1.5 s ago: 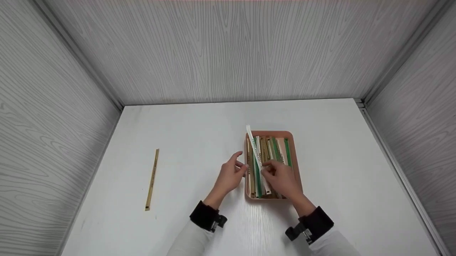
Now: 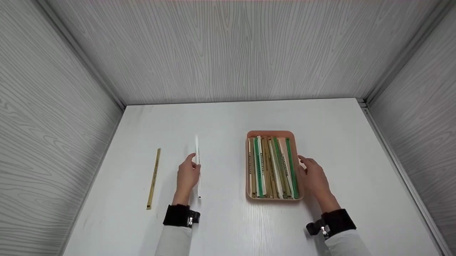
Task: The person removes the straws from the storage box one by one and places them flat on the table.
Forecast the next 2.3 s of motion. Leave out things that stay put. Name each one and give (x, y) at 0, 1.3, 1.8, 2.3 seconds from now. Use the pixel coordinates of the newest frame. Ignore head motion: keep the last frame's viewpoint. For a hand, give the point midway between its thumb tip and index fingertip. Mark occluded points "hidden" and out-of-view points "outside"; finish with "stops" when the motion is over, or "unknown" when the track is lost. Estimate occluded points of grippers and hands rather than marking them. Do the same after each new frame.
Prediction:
white paper-wrapped straw: (198, 167) (159, 179) stops
left hand: (195, 155) (157, 171) (156, 167) (226, 155)

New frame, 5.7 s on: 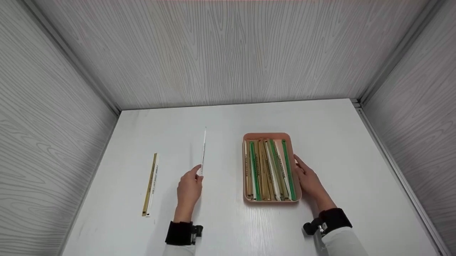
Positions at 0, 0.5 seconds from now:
white paper-wrapped straw: (203, 161) (173, 178)
left hand: (199, 167) (168, 182)

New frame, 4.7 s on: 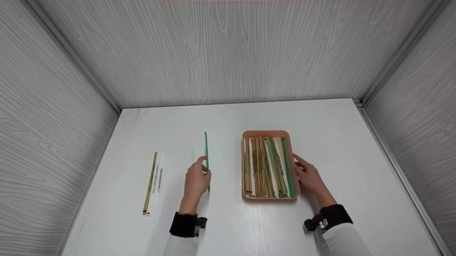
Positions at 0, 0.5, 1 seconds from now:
green paper-wrapped straw: (207, 164) (171, 177) (158, 182)
left hand: (205, 160) (168, 172) (153, 178)

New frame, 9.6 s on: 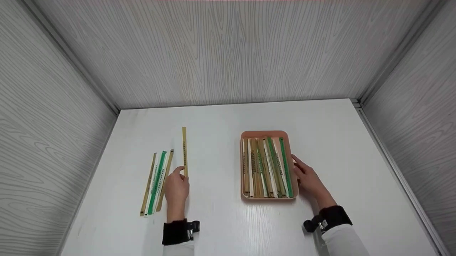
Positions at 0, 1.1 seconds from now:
brown paper-wrapped straw: (185, 160) (166, 180)
left hand: (182, 168) (156, 184)

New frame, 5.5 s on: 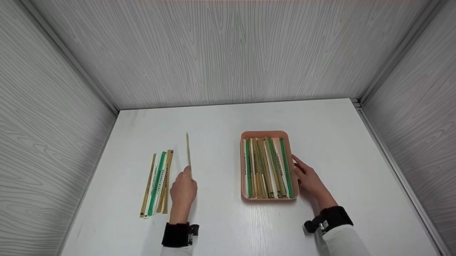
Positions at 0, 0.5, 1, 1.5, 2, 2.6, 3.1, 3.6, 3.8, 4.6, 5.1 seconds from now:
brown paper-wrapped straw: (190, 165) (159, 176) (154, 181) stops
brown paper-wrapped straw: hidden hidden hidden hidden hidden (249, 167) (249, 167) (247, 162) (244, 158) (195, 162) (171, 170)
left hand: (188, 169) (158, 180) (151, 182) (208, 163) (256, 167) (256, 174) (254, 173) (251, 165) (246, 162) (194, 168) (167, 177)

